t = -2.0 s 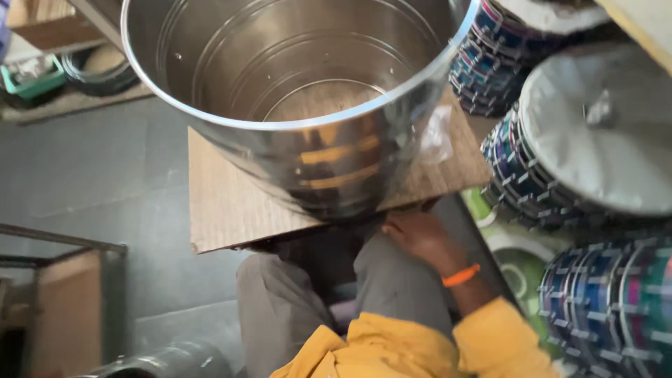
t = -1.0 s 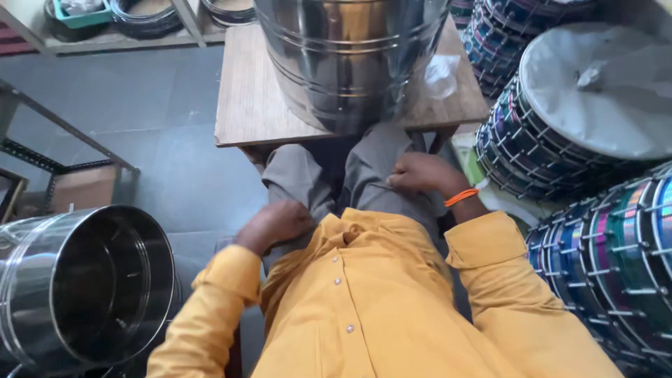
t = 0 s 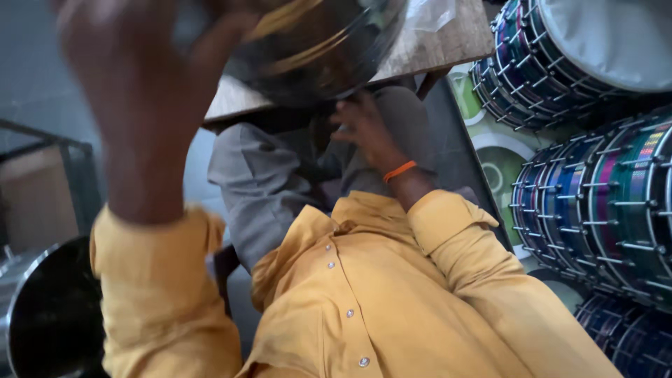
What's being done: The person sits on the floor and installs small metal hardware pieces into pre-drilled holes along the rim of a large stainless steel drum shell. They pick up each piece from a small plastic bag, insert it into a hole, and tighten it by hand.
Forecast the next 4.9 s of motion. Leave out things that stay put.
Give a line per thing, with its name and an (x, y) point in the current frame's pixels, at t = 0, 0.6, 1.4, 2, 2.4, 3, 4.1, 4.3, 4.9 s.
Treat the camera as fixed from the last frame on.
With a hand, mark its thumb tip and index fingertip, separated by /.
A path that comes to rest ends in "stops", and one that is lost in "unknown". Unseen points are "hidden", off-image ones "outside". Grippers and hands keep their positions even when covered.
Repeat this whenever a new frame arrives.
small plastic bag of hardware: (430, 13) (430, 13) (430, 13) (430, 13) outside outside outside stops
right hand: (341, 111)/(354, 87) (302, 92)/(295, 82) (330, 73)/(320, 66) (327, 58)/(321, 50) (442, 13)/(438, 6) outside (443, 5)/outside (430, 22)/(440, 16) (414, 45)/(428, 28)

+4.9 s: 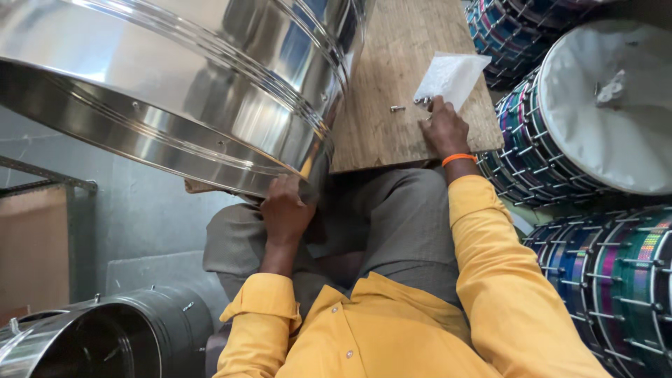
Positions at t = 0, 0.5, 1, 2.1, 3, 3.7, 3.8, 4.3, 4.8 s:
large stainless steel drum shell: (184, 84) (191, 84) (201, 53) stops
small metal drum lug: (435, 107) (437, 108) (420, 113) (372, 121) (372, 119) (369, 120) (379, 118) (367, 117) (405, 89)
left hand: (314, 188)/(300, 182) (335, 193)/(300, 162) (377, 128)/(376, 96) (368, 133)/(363, 117) (360, 138)/(360, 116) (358, 132)/(360, 118) (357, 132)/(358, 116) (355, 132)/(353, 115) (297, 147)/(292, 136)
right hand: (417, 124)/(430, 110) (434, 114)/(436, 105) (421, 114)/(431, 84) (377, 118)/(381, 113) (371, 126)/(381, 110) (376, 116)/(372, 112) (374, 121)/(378, 110) (367, 124)/(376, 118) (404, 91)/(405, 81)

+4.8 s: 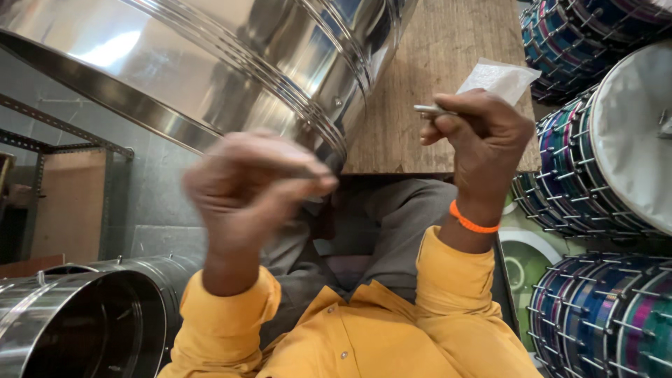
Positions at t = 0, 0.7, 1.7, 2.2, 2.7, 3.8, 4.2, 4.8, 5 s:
large stainless steel drum shell: (215, 68) (207, 68) (254, 50) (260, 33) (260, 20) (255, 74) (251, 86) (254, 90) (256, 87)
small metal drum lug: (428, 109) (336, 100) (365, 113) (365, 115) (369, 112) (362, 112) stops
left hand: (298, 173)/(293, 162) (303, 112)/(311, 94) (358, 121)/(364, 108) (358, 122)/(365, 107) (359, 121)/(368, 112) (360, 109)/(361, 89) (358, 116)/(363, 102) (356, 111)/(362, 93) (358, 113)/(365, 97)
right hand: (428, 112)/(430, 102) (345, 104)/(344, 89) (368, 116)/(370, 104) (374, 120)/(374, 106) (372, 118)/(374, 104) (364, 115)/(368, 102) stops

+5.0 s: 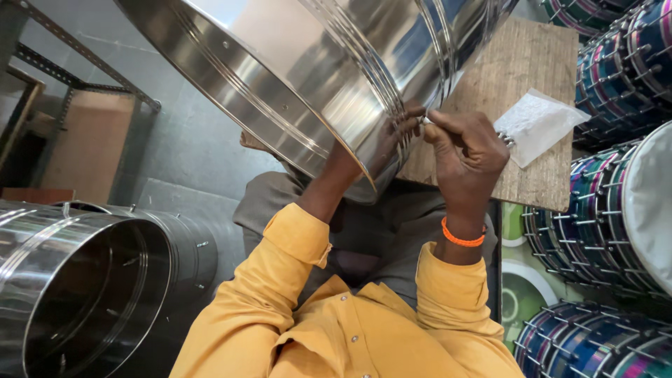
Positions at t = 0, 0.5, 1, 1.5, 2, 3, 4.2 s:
left hand: (408, 123)/(419, 109) (414, 123)/(424, 112) (415, 124)/(422, 112) (412, 123)/(420, 109) (397, 129)/(404, 105) (400, 124)/(410, 106) (401, 124)/(412, 108)

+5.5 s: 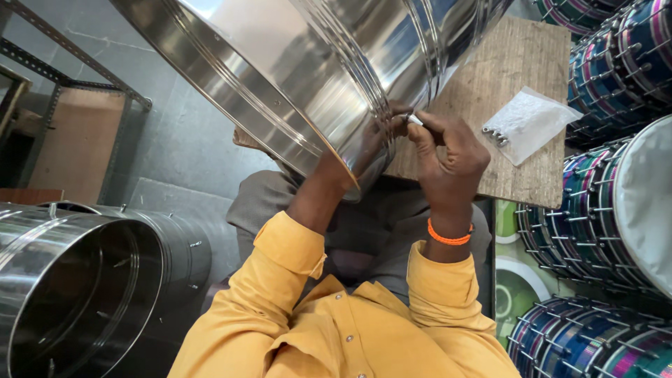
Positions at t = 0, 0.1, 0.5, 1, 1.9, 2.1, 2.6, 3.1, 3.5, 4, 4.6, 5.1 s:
large stainless steel drum shell: (310, 73) (308, 75) (310, 75) (312, 75) (311, 74) (312, 74) (299, 72) (295, 74) (301, 71) (283, 60) (291, 31) (285, 29)
small metal drum lug: (415, 120) (411, 120) (406, 117) (401, 119) (404, 119) (402, 121) (376, 125) (347, 124) (380, 117) outside stops
small metal drum lug: hidden hidden hidden hidden hidden hidden hidden hidden hidden (474, 133) (455, 131) (449, 140)
left hand: (395, 123)/(405, 111) (396, 121)/(407, 108) (396, 122)/(405, 108) (400, 122)/(407, 109) (400, 124)/(409, 110) (402, 123)/(412, 113) (407, 115)/(417, 122) (397, 128)/(401, 108) (388, 125)/(398, 110) (373, 193)/(355, 154) (362, 137)/(355, 122) (365, 150)/(357, 125)
right hand: (413, 124)/(423, 112) (411, 124)/(422, 113) (410, 123)/(419, 112) (408, 122)/(418, 113) (410, 123)/(420, 113) (410, 124)/(419, 114) (412, 117)/(406, 139) (399, 120)/(406, 136) (418, 112)/(410, 132) (421, 157)/(421, 153) (460, 139)/(462, 117) (446, 137)/(454, 135)

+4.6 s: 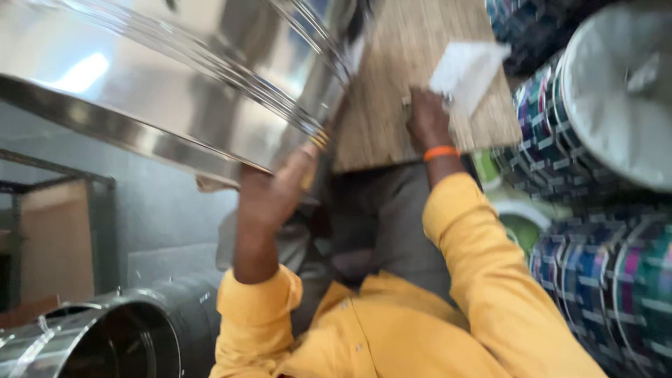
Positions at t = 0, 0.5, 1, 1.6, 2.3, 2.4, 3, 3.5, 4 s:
large stainless steel drum shell: (189, 79) (180, 81) (190, 116) stops
small metal drum lug: (407, 102) (405, 112) (412, 113) (340, 200) (331, 209) (341, 205) (323, 213) (334, 213) (335, 211)
left hand: (310, 150)/(299, 136) (317, 163)/(301, 139) (277, 201)/(236, 192) (332, 218)/(325, 205) (328, 219)/(319, 205) (328, 218)/(320, 207) (324, 222)/(315, 208) (322, 224)/(315, 211) (319, 227)/(313, 215)
right hand: (415, 108)/(409, 85) (401, 111)/(408, 105) (414, 111)/(417, 107) (351, 198)/(346, 186) (348, 209)/(349, 201) (348, 209)/(343, 186) (337, 213)/(336, 199) (340, 217)/(341, 199) (338, 219)/(335, 193)

